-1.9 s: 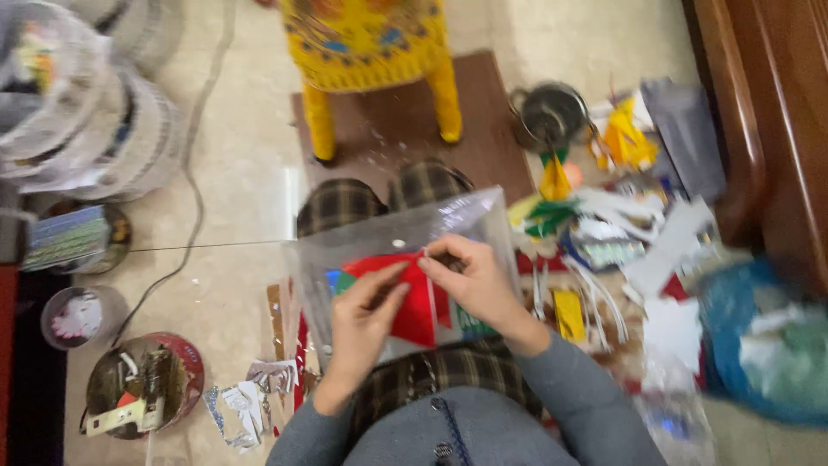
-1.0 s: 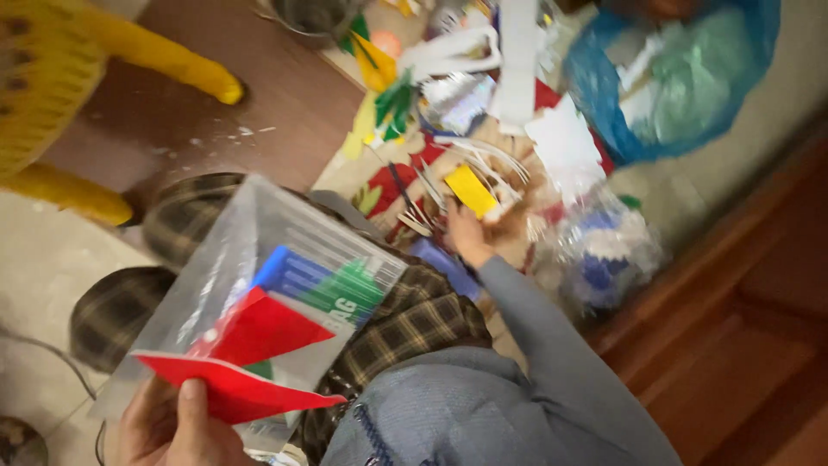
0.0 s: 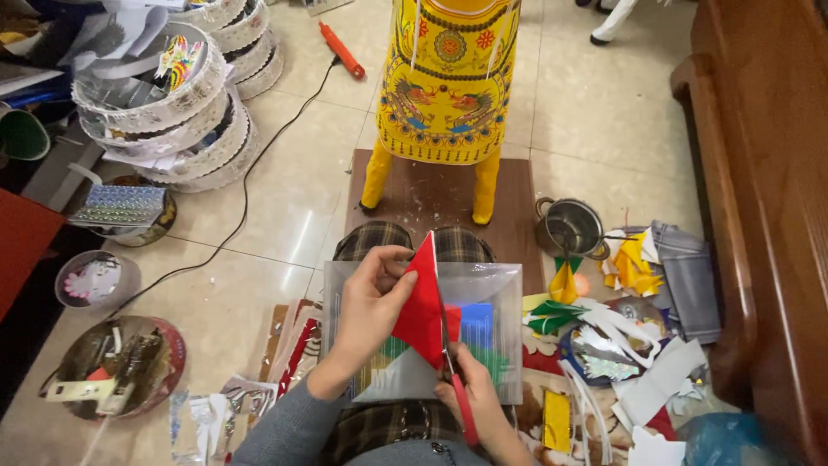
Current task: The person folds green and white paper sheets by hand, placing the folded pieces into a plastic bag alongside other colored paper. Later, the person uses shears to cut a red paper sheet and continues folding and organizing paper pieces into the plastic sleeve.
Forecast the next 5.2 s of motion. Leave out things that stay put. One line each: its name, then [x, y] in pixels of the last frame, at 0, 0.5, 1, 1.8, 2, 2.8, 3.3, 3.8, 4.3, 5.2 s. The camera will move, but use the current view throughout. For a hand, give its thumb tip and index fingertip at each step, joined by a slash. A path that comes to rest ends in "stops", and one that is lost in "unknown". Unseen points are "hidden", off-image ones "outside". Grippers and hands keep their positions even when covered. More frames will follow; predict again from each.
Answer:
red-handled scissors: [452, 365] [451, 368] [458, 361] [434, 385] [429, 380] [437, 381] stops
red paper triangle: [422, 304] [421, 311] [433, 316] [366, 337] [371, 369] [405, 343] [404, 326] [413, 347] [415, 358] [430, 333]
left hand: [413, 280]/[411, 256] [412, 284]/[410, 258] [423, 304]/[429, 269] [362, 296]/[361, 247] [390, 327]/[410, 285] [392, 343]/[409, 291] [392, 328]/[398, 320] [377, 356]/[396, 355] [448, 350]/[434, 361] [438, 314]/[439, 334]
right hand: [432, 387]/[435, 349] [431, 382]/[431, 352] [439, 370]/[436, 344] [453, 406]/[441, 371] [451, 403]/[440, 367] [462, 341]/[462, 337] [455, 318]/[458, 316] [473, 324]/[467, 329] [468, 327]/[450, 340] [445, 305]/[442, 300]

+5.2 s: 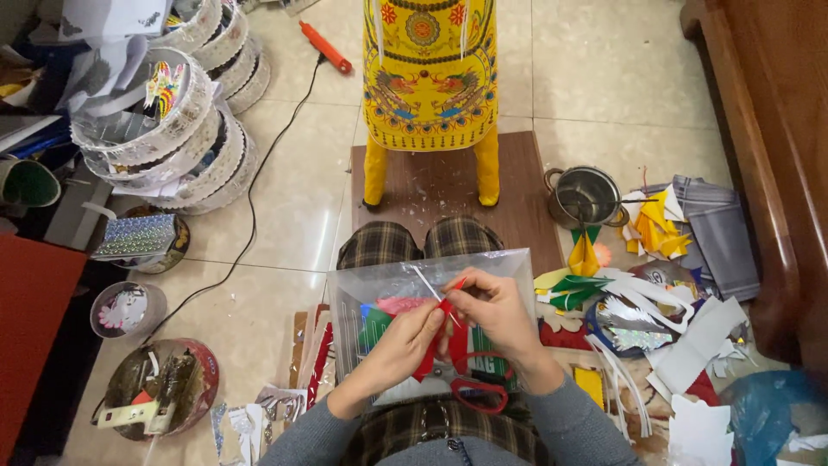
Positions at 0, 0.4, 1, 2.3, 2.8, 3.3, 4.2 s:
red paper triangle: [437, 330] [442, 321] [435, 323] [416, 291] [560, 323] [546, 302] [546, 302]
red paper triangle: [406, 308] [406, 308] [406, 308] [406, 308] [406, 308] [406, 308] [469, 318]
left hand: [441, 311]/[447, 330] [442, 315]/[445, 334] [435, 323]/[436, 334] [401, 307]/[402, 304] [344, 296]/[350, 296] [387, 310]/[387, 295] [394, 279]/[411, 259]
right hand: [449, 300]/[446, 295] [455, 291]/[453, 293] [445, 310]/[443, 313] [453, 321]/[455, 310] [563, 336]/[564, 336] [578, 301]/[580, 285] [485, 326]/[481, 310]

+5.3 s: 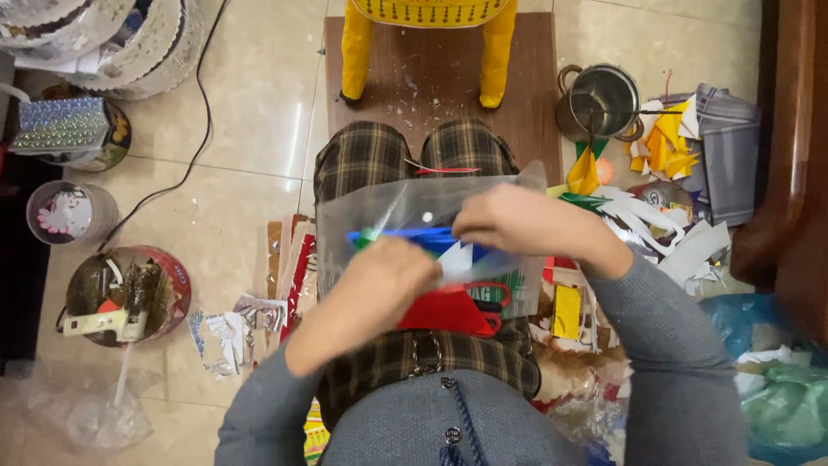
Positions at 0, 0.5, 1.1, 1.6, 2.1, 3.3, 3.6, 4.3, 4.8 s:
red paper triangle: [446, 312] [446, 312] [446, 312] [446, 312] [446, 312] [444, 308] [416, 258] stops
white-backed red paper triangle: hidden hidden hidden [437, 236] [442, 239] [477, 231] [474, 219] [413, 268] [410, 260]
left hand: [428, 272]/[429, 274] [437, 349]/[437, 341] [439, 349]/[439, 342] [446, 342]/[443, 338] [445, 345]/[443, 340] [423, 303]/[428, 302] [393, 272]/[393, 278] [381, 262]/[366, 236] [390, 259]/[385, 264]
right hand: [470, 236]/[461, 238] [455, 252]/[453, 244] [467, 246]/[468, 244] [473, 275]/[468, 248] [456, 251]/[459, 225] [536, 233]/[531, 209] [535, 232]/[535, 204] [462, 273]/[459, 246] [457, 266]/[460, 242]

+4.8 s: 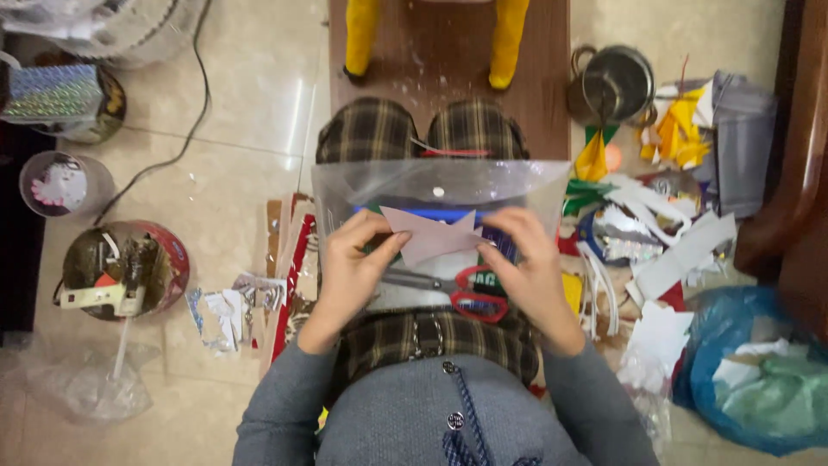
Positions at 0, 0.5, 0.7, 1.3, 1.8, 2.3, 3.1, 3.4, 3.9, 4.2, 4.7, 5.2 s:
clear plastic sleeve: [437, 233] [437, 233] [437, 233] [444, 236] [442, 238] [447, 251] [451, 252] [456, 261] [454, 215] [451, 214] [453, 246] [453, 282]
red paper triangle: [433, 237] [437, 260] [434, 276] [468, 278] [468, 278] [468, 278] [468, 278] [468, 278] [468, 278] [449, 304] [501, 200] [497, 249]
white-backed red paper triangle: [433, 237] [443, 259] [438, 276] [468, 281] [468, 281] [468, 281] [468, 281] [468, 281] [468, 281] [453, 308] [501, 201] [497, 250]
blue foil sheet: [433, 216] [433, 216] [433, 216] [433, 216] [433, 216] [445, 254] [454, 260] [467, 272] [474, 234] [493, 223] [503, 275] [478, 315]
folded white paper sheets: hidden hidden hidden hidden hidden [456, 233] [442, 257] [450, 259] [456, 260] [460, 260] [467, 261] [456, 285]
left hand: [407, 236]/[401, 241] [352, 209]/[356, 200] [393, 229]/[405, 221] [446, 234]/[451, 190] [448, 308]/[445, 304] [446, 317]/[449, 298] [448, 327]/[465, 304] [440, 307]/[455, 272] [441, 270]/[446, 249] [419, 238]/[437, 231] [437, 297]/[449, 278] [436, 354]/[454, 320]
right hand: [475, 246]/[479, 221] [495, 261]/[478, 250] [482, 267]/[466, 253] [499, 206]/[490, 190] [496, 236]/[482, 212] [517, 289]/[491, 283] [515, 274]/[466, 252] [528, 286]/[482, 278] [507, 247]/[496, 231] [494, 317]/[460, 273] [587, 240]/[566, 208] [499, 243]/[482, 221]

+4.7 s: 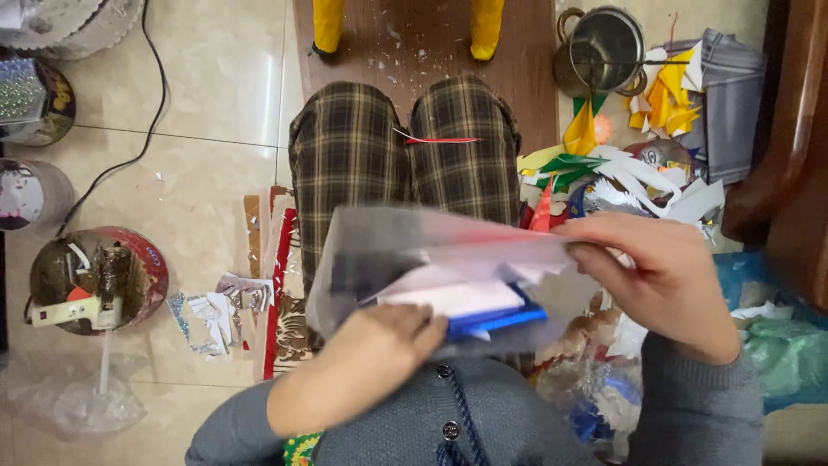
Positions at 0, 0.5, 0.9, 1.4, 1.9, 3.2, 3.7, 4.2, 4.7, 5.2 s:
clear plastic sleeve: [437, 278] [442, 311] [449, 312] [449, 297] [419, 246] [420, 278] stops
red paper triangle: [485, 237] [484, 284] [439, 275] [440, 294] hidden hidden hidden hidden hidden hidden
white-backed red paper triangle: [485, 237] [484, 284] [439, 275] [440, 294] hidden hidden hidden hidden hidden hidden
large white-backed red paper triangle: hidden hidden hidden [420, 275] [468, 140] [398, 243] [390, 317] [370, 225] [366, 234] [375, 290]
blue foil sheet: [492, 317] [468, 353] [479, 353] [482, 348] [473, 265] stops
folded white paper sheets: [453, 298] [443, 319] [449, 320] [444, 322] hidden hidden hidden hidden hidden hidden
left hand: [425, 339]/[435, 317] [427, 397]/[443, 358] [436, 389]/[449, 352] [442, 381]/[454, 346] [417, 252]/[419, 194] [387, 261]/[389, 230] [397, 300]/[406, 276] [341, 282]/[363, 246] [344, 266]/[347, 235] [331, 286]/[344, 268]
right hand: [578, 275]/[554, 245] [486, 276]/[467, 253] [510, 312]/[467, 290] [454, 280]/[450, 270] [545, 213]/[541, 237] [410, 274]/[431, 268] [440, 290]/[397, 288] [457, 221]/[449, 204] [450, 230]/[441, 216] [472, 238]/[460, 228]

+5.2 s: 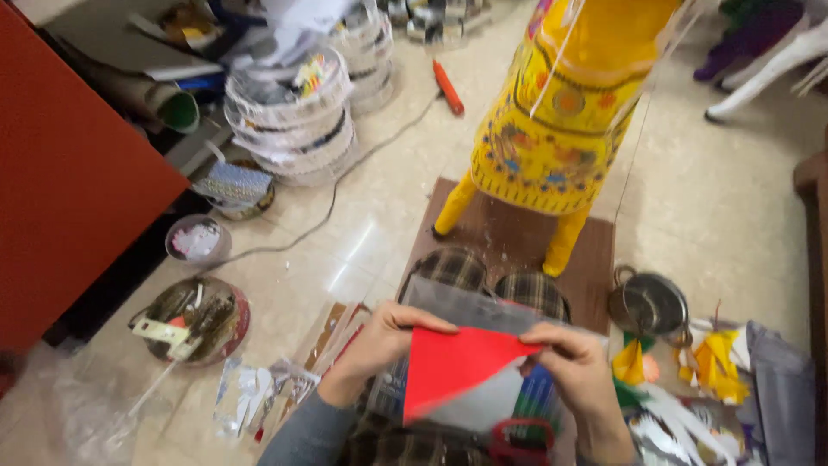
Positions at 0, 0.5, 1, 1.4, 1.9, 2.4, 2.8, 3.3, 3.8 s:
large white-backed red paper triangle: [455, 362] [460, 373] [468, 373] [470, 359] [471, 370] [471, 378] [461, 377] [481, 365] [484, 335]
left hand: [433, 340]/[450, 327] [421, 335]/[442, 340] [468, 343]/[473, 349] [472, 325]/[478, 322] [482, 332]/[488, 321] [488, 331]/[494, 327] [478, 331]/[486, 327] [470, 339]/[476, 334] [446, 320]/[454, 302]
right hand: [534, 356]/[527, 344] [528, 335]/[519, 337] [523, 330]/[503, 330] [487, 338]/[494, 350] [494, 323]/[496, 325] [496, 316]/[494, 317] [515, 316]/[505, 308] [516, 326]/[513, 329] [547, 319]/[543, 319]

